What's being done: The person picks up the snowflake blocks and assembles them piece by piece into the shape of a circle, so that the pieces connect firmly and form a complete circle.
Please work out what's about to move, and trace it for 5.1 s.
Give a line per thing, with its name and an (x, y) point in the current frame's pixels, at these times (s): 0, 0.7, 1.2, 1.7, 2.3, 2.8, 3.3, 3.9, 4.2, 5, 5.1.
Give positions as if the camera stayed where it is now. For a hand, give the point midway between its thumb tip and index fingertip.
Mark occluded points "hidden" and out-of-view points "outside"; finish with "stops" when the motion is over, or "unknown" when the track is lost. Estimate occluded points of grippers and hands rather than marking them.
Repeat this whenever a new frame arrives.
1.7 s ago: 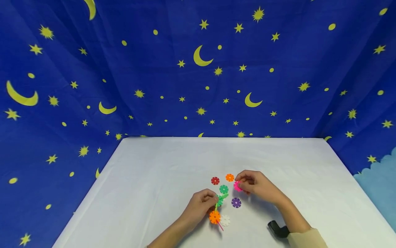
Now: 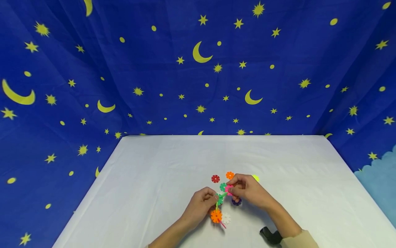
pink snowflake block: (229, 190) (225, 191) (221, 192) (218, 190) (218, 190) (219, 191) (221, 192) stops
purple snowflake block: (236, 201) (236, 201) (236, 201) (236, 201) (237, 200) (232, 190) (229, 189) (229, 189) (227, 191) stops
left hand: (218, 198) (219, 194) (218, 190) (216, 188) (216, 188) (217, 189) (218, 191) stops
right hand: (227, 189) (223, 189) (224, 188) (234, 194) (235, 200) (232, 191) (227, 192) (227, 192) (226, 192) stops

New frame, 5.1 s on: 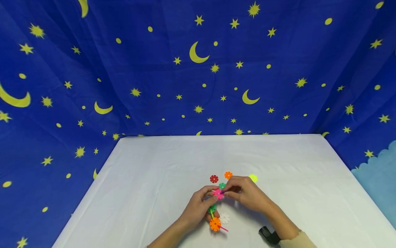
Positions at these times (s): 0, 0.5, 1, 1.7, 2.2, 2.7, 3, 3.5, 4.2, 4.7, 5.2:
multicolored snowflake block chain: (212, 214) (207, 211) (206, 211) (204, 212) (204, 213) (204, 213) (206, 215) (210, 218) (207, 216) stops
pink snowflake block: (218, 194) (211, 190) (209, 189) (208, 189) (209, 190) (209, 191) (211, 192) (209, 196) (201, 193) (204, 199) (204, 199)
purple snowflake block: (223, 192) (218, 188) (216, 187) (215, 188) (216, 189) (218, 191) (218, 192) (215, 192) (207, 186) hidden hidden
white snowflake block: (225, 218) (225, 218) (224, 218) (225, 196) (226, 190) (225, 189) (225, 190) (220, 190) (213, 186) stops
left hand: (218, 193) (211, 188) (211, 188) (211, 188) (212, 189) (213, 190) (215, 190) (218, 193) (210, 186) stops
right hand: (223, 195) (223, 198) (222, 218) (224, 194) (225, 187) (224, 187) (223, 188) (220, 188) (215, 186) (217, 197) (220, 196)

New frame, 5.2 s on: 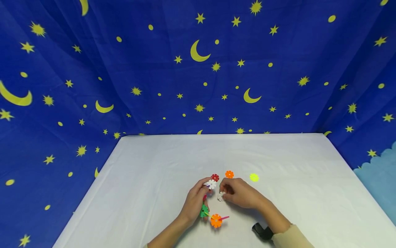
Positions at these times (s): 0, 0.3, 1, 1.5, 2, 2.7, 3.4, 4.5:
white snowflake block: (221, 196) (221, 195) (223, 191) (223, 189) (221, 186) stops
right hand: (221, 196) (221, 194) (223, 189) (223, 188) (222, 185) (221, 185) (220, 186) (217, 187)

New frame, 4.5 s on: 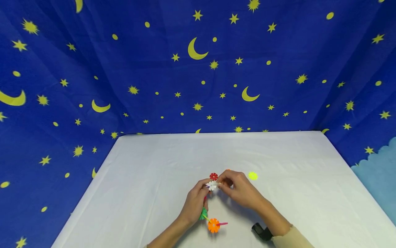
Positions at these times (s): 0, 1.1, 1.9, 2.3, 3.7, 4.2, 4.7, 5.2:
white snowflake block: (212, 186) (208, 189) (204, 189) stops

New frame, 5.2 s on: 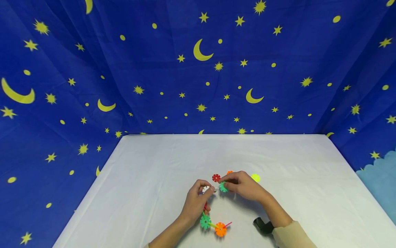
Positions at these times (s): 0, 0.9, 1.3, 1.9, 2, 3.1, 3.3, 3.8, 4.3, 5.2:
green snowflake block: (224, 187) (223, 188) (222, 188) (220, 188) (220, 188) (215, 189) (215, 189) (215, 186) (212, 184) (211, 183)
right hand: (220, 184) (219, 185) (219, 185) (217, 186) (216, 186) (213, 187) (212, 186) (213, 180) (217, 173) (214, 180)

